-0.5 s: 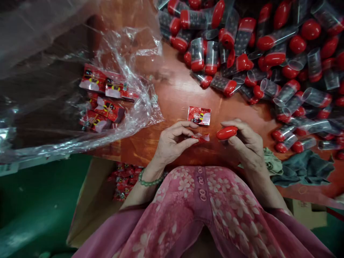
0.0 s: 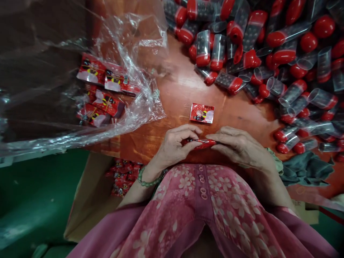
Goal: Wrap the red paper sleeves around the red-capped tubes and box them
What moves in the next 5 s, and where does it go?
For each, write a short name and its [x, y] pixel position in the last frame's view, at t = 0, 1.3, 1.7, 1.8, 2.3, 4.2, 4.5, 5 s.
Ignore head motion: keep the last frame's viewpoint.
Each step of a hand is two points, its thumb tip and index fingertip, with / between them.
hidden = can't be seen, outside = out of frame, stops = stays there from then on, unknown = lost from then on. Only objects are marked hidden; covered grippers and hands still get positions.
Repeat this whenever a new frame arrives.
red-capped clear tube: [214, 143] [215, 141] [217, 139] [216, 139] [214, 136] hidden hidden hidden
red printed paper sleeve: [200, 143] [198, 141] [201, 140] [199, 138] [200, 135] hidden hidden hidden
red-capped clear tube: [229, 82] [229, 82] [229, 82] [229, 82] [229, 82] [229, 82] [229, 82] [223, 79]
left hand: [203, 143]/[200, 142] [206, 146]/[202, 149] [209, 145]/[203, 149] [209, 143]/[203, 145] [208, 139]/[206, 135] unknown
right hand: [214, 148]/[203, 140] [209, 147]/[206, 141] [210, 147]/[207, 138] [215, 144]/[211, 138] [212, 139]/[206, 132] [211, 124]/[205, 119] [210, 123]/[203, 121] [225, 86]/[222, 79]

